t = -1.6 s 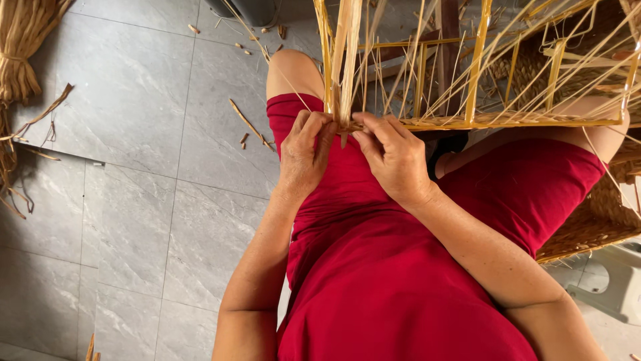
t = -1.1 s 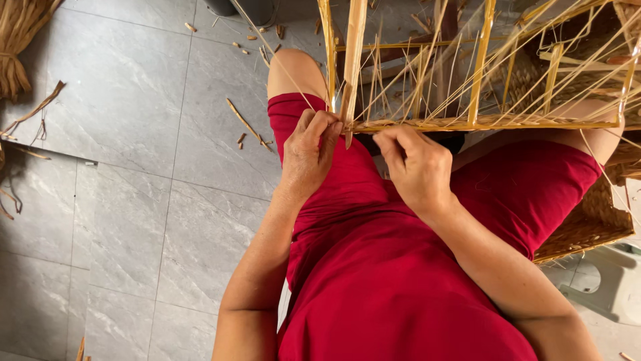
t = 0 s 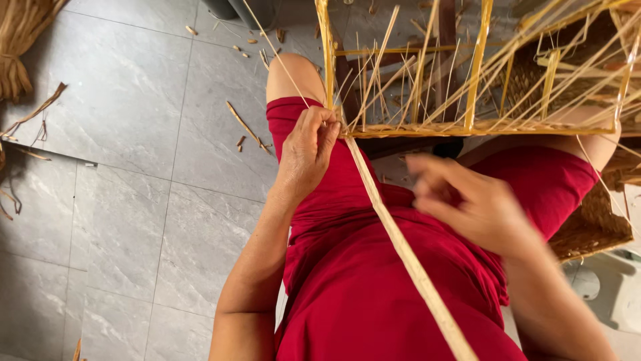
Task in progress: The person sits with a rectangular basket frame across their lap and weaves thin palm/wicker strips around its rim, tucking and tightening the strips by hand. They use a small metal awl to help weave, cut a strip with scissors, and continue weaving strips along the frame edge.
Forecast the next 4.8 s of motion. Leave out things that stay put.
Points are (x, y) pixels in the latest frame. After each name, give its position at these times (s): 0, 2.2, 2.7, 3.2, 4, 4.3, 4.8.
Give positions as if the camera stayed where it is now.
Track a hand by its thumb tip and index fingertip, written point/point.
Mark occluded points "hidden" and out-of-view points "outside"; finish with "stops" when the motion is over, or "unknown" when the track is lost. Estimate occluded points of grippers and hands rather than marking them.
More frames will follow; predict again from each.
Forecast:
yellow rectangular basket frame: (477, 68) (477, 68) (481, 77) (474, 88) (479, 78) (475, 81) (477, 76)
long flat palm strip: (406, 251) (386, 33) (372, 40) (357, 40) (354, 40) (355, 52) (338, 52)
left hand: (337, 124)/(332, 122) (353, 137)/(345, 123) (350, 137)/(343, 128) (343, 136)/(338, 134) (347, 141)/(342, 131) (346, 133)/(341, 129) (345, 131)/(341, 128)

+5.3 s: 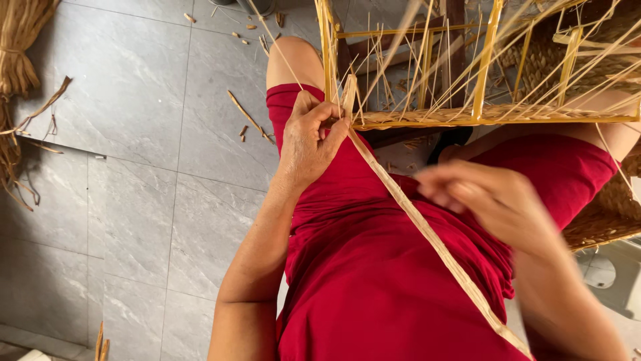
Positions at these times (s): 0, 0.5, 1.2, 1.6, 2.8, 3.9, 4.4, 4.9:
yellow rectangular basket frame: (485, 60) (485, 64) (486, 58) (487, 56) (486, 57) (434, 95) (455, 74) (457, 77)
long flat palm strip: (436, 241) (482, 213) (382, 275) (366, 260) (411, 231) (371, 18) (372, 24) (369, 27)
left hand: (346, 119)/(343, 118) (349, 122)/(340, 120) (342, 127)/(349, 111) (352, 141)/(351, 118) (350, 104)/(345, 101) (354, 117)/(351, 117) (357, 129)/(349, 120) (356, 123)/(344, 118)
right hand: (442, 195)/(422, 186) (482, 211)/(486, 235) (380, 302)/(399, 300) (388, 287)/(378, 280) (375, 138)/(370, 131) outside outside unknown

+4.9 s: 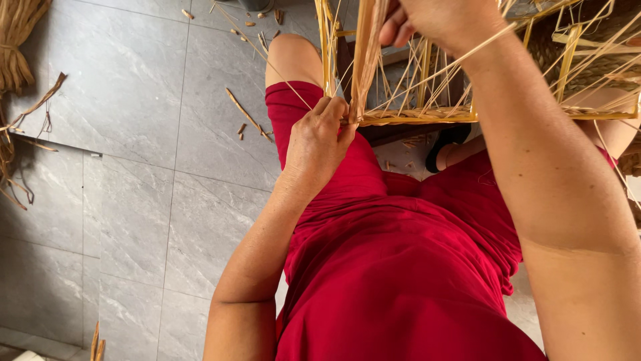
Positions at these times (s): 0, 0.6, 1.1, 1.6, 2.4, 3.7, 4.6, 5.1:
yellow rectangular basket frame: (456, 75) (501, 53) (481, 50) (483, 51) (486, 52) (488, 48) (489, 45) (485, 56)
long flat palm strip: (369, 25) (341, 27) (357, 130) (416, 243) (392, 246) (420, 177) (361, 28) (403, 20)
left hand: (354, 121)/(343, 116) (352, 115)/(339, 117) (347, 107)/(340, 110) (349, 104)/(341, 105) (358, 118)/(357, 115) (358, 124)/(358, 117) (359, 118)/(354, 104) (363, 123)/(356, 113)

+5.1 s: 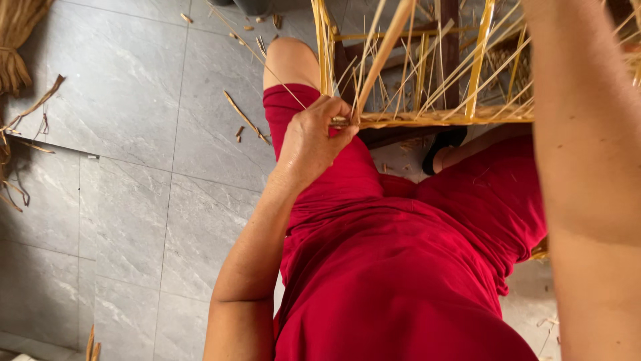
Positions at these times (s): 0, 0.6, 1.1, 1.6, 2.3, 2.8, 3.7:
yellow rectangular basket frame: (478, 60) (497, 54) (481, 59) (477, 64) (479, 61) (484, 59) (482, 55)
long flat palm strip: (398, 25) (377, 33) (359, 32) (372, 42) (416, 237) (488, 205) (384, 18)
left hand: (359, 125)/(352, 116) (357, 125)/(346, 117) (350, 140)/(352, 112) (359, 118)/(355, 121) (360, 118)/(355, 115) (356, 117)/(364, 117) (361, 114)/(361, 114)

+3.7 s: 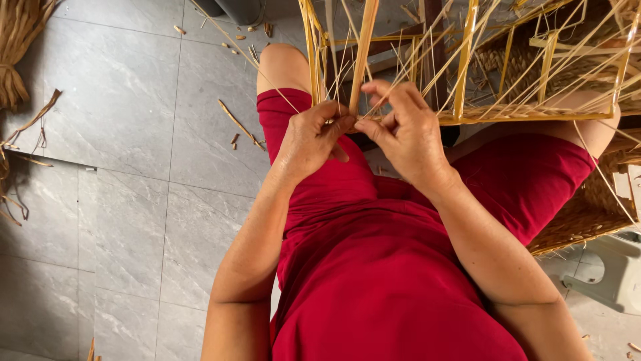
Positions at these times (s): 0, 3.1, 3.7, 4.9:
yellow rectangular basket frame: (465, 58) (471, 60) (450, 75) (473, 55)
long flat palm strip: (368, 25) (365, 22) (358, 30) (465, 241)
left hand: (350, 119)/(350, 119) (354, 130)/(355, 121) (364, 128)/(342, 128) (360, 112)/(355, 121)
right hand: (361, 124)/(367, 96) outside/(379, 14) (369, 7)/(367, 30) (547, 343)/(552, 349)

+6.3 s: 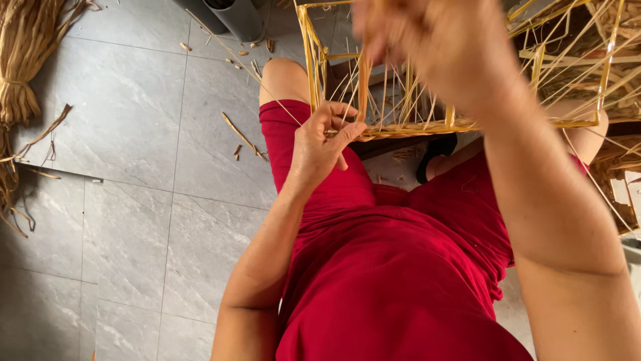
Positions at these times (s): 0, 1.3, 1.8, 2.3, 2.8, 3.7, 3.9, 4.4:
yellow rectangular basket frame: (431, 90) (471, 62) (453, 76) (452, 77) (429, 97) (471, 76) (470, 76) (455, 74)
long flat palm strip: (367, 50) (390, 52) (408, 49) (417, 59) (401, 58) (383, 60) (385, 60) (382, 50)
left hand: (359, 124)/(354, 119) (345, 112)/(340, 108) (360, 137)/(355, 121) stops
right hand: (379, 13)/(368, 25) (396, 10)/(388, 23) unknown

